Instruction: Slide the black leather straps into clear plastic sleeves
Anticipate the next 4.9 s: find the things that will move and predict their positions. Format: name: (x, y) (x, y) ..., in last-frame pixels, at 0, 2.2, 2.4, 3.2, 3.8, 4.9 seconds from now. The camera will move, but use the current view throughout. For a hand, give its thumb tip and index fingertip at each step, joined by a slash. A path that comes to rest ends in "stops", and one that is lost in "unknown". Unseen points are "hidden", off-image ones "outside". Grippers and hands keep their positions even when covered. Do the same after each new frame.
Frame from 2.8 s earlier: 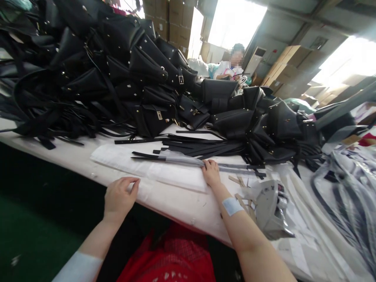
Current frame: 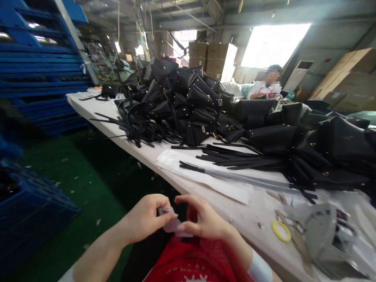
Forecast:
black leather strap: hidden (159, 125) (185, 141) (227, 151) (248, 171) (244, 178)
clear plastic sleeve: (172, 221) hidden (154, 207) (176, 233) (188, 220) (188, 222)
right hand: (179, 219)/(178, 201) (169, 133)/(168, 134) (184, 150)/(185, 145) (222, 161)/(221, 154) (196, 195)/(189, 197) (209, 189)/(197, 194)

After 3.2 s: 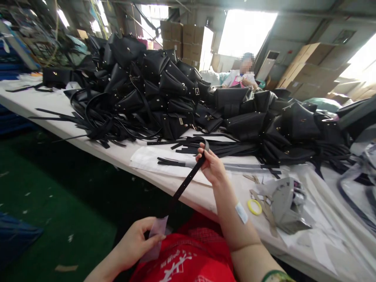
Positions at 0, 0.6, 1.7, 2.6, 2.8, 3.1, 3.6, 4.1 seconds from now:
black leather strap: (204, 143) (225, 162) (221, 170) (212, 158) (209, 150) (202, 164) (183, 180) (188, 182)
clear plastic sleeve: (156, 237) (168, 221) (168, 223) (175, 220) (176, 211) (165, 220) (166, 220) (175, 218)
left hand: (167, 233)/(163, 238) (174, 223)/(172, 226) (171, 217)/(171, 227) (183, 188)/(182, 201) (184, 183)/(185, 197) (187, 175)/(185, 188) (183, 164)/(186, 180) (197, 184)/(195, 188)
right hand: (200, 154)/(199, 147) (175, 193)/(169, 197) (187, 186)/(176, 192) (194, 170)/(185, 168) (202, 156)/(188, 158) (208, 137)/(193, 141) (187, 155)/(173, 153) (197, 163)/(188, 170)

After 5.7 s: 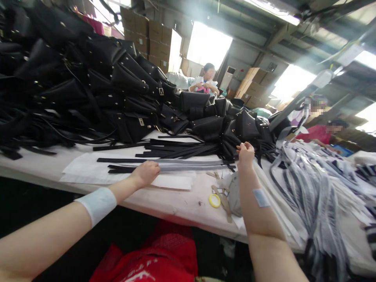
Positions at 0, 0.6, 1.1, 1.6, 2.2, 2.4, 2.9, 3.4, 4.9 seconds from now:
clear plastic sleeve: hidden (182, 171) (171, 170) (124, 217) (68, 246) (67, 251) (124, 230) (109, 231) outside
left hand: (158, 172)/(157, 175) (178, 172)/(174, 176) (169, 168)/(171, 168) (120, 190)/(121, 193) unknown
right hand: (242, 143)/(243, 141) (193, 191)/(190, 191) (177, 182)/(177, 178) (157, 196)/(159, 182) (160, 188)/(166, 172) (161, 185)/(162, 177) (115, 216)/(116, 229) (107, 240)/(118, 247) (73, 121)/(81, 130)

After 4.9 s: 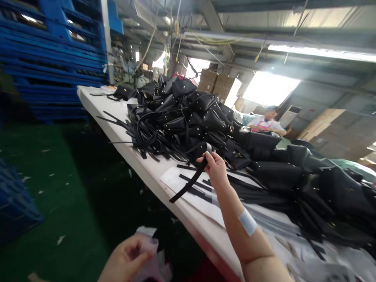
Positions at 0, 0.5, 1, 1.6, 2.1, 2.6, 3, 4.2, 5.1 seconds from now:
black leather strap: (206, 149) (233, 201) (226, 201) (248, 211) (231, 205) (223, 192) (234, 218) (221, 239) (246, 212)
clear plastic sleeve: (150, 251) (202, 272) (188, 272) (192, 269) outside (201, 264) outside (208, 275) (260, 218)
left hand: (159, 250)/(155, 254) outside (203, 264)/(197, 266) (204, 268)/(201, 267) (210, 256)/(206, 268) (210, 245)/(208, 253) (219, 259)/(214, 279) (227, 238)/(222, 252) (173, 185)/(168, 180)
right hand: (204, 153)/(200, 158) (229, 204)/(228, 204) (216, 240)/(208, 243) (228, 241)/(219, 238) (234, 224)/(217, 215) (233, 226)/(222, 223) (246, 213)/(232, 211) (228, 232)/(219, 234) (316, 214)/(316, 218)

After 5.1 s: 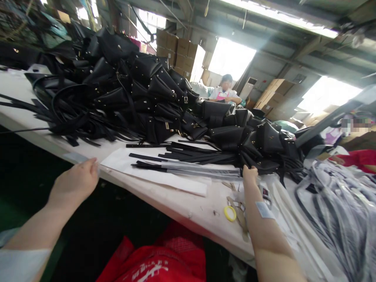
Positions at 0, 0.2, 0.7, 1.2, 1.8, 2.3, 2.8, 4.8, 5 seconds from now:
clear plastic sleeve: (79, 158) (116, 183) (145, 210) (143, 222) (138, 219) (160, 220) (197, 240) (144, 217) (144, 215)
left hand: (99, 165)/(95, 162) (122, 184)/(125, 173) (139, 197)/(130, 182) (141, 204)/(138, 210) (127, 196)/(123, 203) (161, 208)/(148, 216) (232, 218)/(230, 213) (129, 208)/(124, 213) (123, 215)/(123, 218)
right hand: (242, 158)/(243, 160) (216, 164)/(218, 164) (143, 224)/(151, 235) (148, 229)/(153, 235) (141, 225)/(151, 231) (159, 241)/(159, 233) (201, 259)/(191, 260) (141, 221)/(144, 228) (147, 220)/(151, 227)

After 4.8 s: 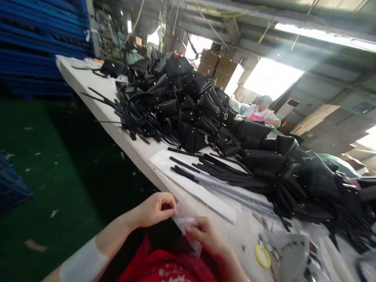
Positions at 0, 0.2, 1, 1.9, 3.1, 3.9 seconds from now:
clear plastic sleeve: (188, 227) (187, 225) (196, 231) (189, 233) (167, 183) (179, 243)
black leather strap: hidden hidden hidden hidden (177, 151) (222, 193)
left hand: (179, 214)/(173, 217) (173, 218)/(171, 221) (191, 216)/(179, 224) (191, 212)/(182, 220) (175, 150)/(176, 150) (188, 228)/(178, 231)
right hand: (186, 231)/(184, 238) (190, 231)/(188, 239) (196, 241)/(192, 248) (186, 229)/(182, 234) (202, 221)/(199, 221) (218, 212)/(206, 211)

